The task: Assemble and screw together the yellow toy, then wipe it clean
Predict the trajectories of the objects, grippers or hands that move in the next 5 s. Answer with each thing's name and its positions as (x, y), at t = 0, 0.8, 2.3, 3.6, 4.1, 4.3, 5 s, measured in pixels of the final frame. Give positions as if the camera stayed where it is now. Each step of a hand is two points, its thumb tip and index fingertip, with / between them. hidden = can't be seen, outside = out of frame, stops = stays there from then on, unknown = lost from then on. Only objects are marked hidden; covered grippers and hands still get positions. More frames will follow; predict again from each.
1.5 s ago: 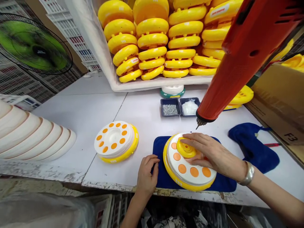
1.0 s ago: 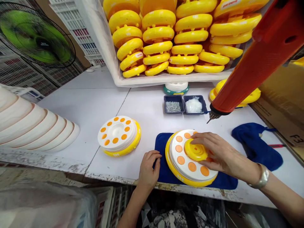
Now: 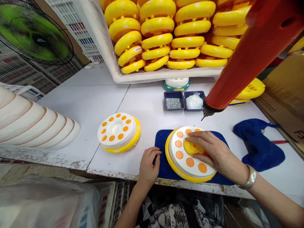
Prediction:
small round yellow center cap: (194, 146) (193, 148) (189, 149) (210, 150) (212, 154) (206, 153) (199, 151)
left hand: (158, 155)/(162, 154) (158, 156)/(162, 155) (158, 156)/(162, 155) (195, 157)/(207, 145) (200, 164)/(216, 144) (194, 152)/(200, 135) (176, 141)/(178, 132)
right hand: (193, 153)/(186, 140) (198, 153)/(187, 142) (207, 148)/(186, 138) (214, 161)/(208, 150) (216, 158)/(212, 144) (213, 150)/(203, 139) (195, 156)/(190, 141)

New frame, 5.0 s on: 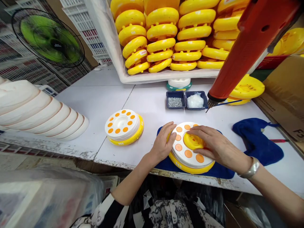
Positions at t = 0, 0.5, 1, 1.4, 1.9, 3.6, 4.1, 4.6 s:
red electric screwdriver: (247, 49) (247, 49) (247, 49) (247, 49) (247, 49) (253, 38) hidden hidden
left hand: (175, 134)/(177, 127) (167, 133)/(172, 130) (167, 134)/(171, 131) (167, 134)/(171, 131) (167, 134)/(172, 131) (178, 101)/(175, 101) (178, 102)/(175, 102) (189, 124)/(185, 126)
right hand: (193, 148)/(188, 134) (192, 149)/(189, 133) (196, 148)/(188, 135) (193, 150)/(188, 130) (195, 148)/(189, 128) (268, 33)/(221, 53) unknown

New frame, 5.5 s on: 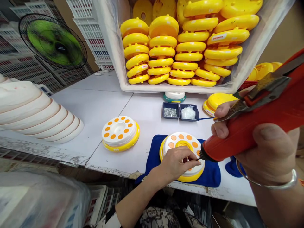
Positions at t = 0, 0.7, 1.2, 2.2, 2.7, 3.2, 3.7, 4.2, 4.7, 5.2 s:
red electric screwdriver: (259, 114) (250, 118) (242, 116) (223, 118) (224, 117) (254, 107) (236, 65) stops
small metal screw: (198, 159) (197, 157) (187, 148) hidden hidden hidden hidden hidden hidden hidden
left hand: (202, 164)/(197, 165) (200, 162)/(196, 163) (184, 155)/(182, 144) (192, 157)/(186, 142) (190, 158)/(187, 142) (152, 150)/(155, 143) (151, 156)/(155, 150) (151, 156)/(155, 150) (152, 156)/(155, 151) (156, 148)/(159, 144)
right hand: (253, 126)/(252, 98) (244, 130)/(240, 94) (221, 123)/(232, 100) (191, 130)/(195, 112) (193, 131)/(196, 107) (257, 114)/(250, 105) (208, 153)/(206, 151) (207, 154)/(205, 153) (207, 154)/(204, 153) (205, 150)/(201, 148)

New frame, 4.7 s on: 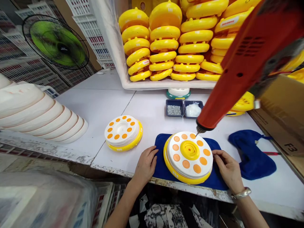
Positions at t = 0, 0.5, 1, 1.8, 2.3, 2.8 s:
round yellow toy with white orange-dotted top: (188, 157) (188, 157) (190, 155) (154, 165) (146, 168) (146, 168)
left hand: (155, 157)/(159, 150) (160, 149)/(163, 144) (166, 145)/(168, 140) (160, 189)/(136, 154) (142, 176)/(124, 155) (142, 175)/(125, 153)
right hand: (214, 155)/(211, 153) (212, 150)/(207, 147) (209, 146)/(203, 141) (167, 216)/(164, 179) (173, 158)/(168, 153) (169, 154)/(171, 153)

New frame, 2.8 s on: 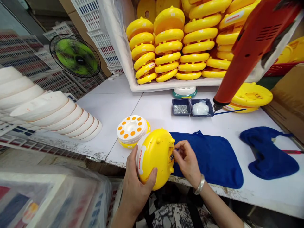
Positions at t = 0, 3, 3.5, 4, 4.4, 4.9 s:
round yellow toy with white orange-dotted top: (155, 159) (174, 146) (174, 146) (179, 149) stops
yellow battery cover: hidden hidden outside outside (214, 158) (217, 158)
left hand: (152, 166)/(137, 147) (167, 142)/(164, 135) (167, 143)/(165, 135) (164, 143)/(164, 138) (164, 145)/(165, 140) (163, 146)/(164, 140)

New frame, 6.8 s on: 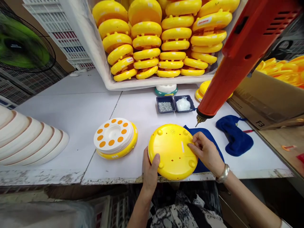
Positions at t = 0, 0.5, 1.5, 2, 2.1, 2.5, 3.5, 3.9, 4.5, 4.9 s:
red electric screwdriver: (242, 57) (242, 57) (254, 56) hidden hidden hidden outside outside (259, 88) (242, 94)
yellow battery cover: (188, 148) (187, 147) (189, 141) (189, 141) (189, 141) (189, 141) (189, 141) (189, 141) hidden hidden
small metal screw: hidden hidden hidden hidden hidden (174, 109) (205, 151) (206, 152) hidden hidden
left hand: (157, 153)/(155, 146) (157, 150)/(156, 145) (167, 107)/(165, 107) (168, 108)/(165, 107) (169, 106)/(166, 105) (172, 109)/(173, 111) (204, 154)/(209, 141) (207, 157)/(209, 139) (189, 148)/(190, 142) (188, 149)/(190, 142)
right hand: (191, 143)/(196, 144) (204, 134)/(206, 138) (279, 66)/(227, 70) unknown

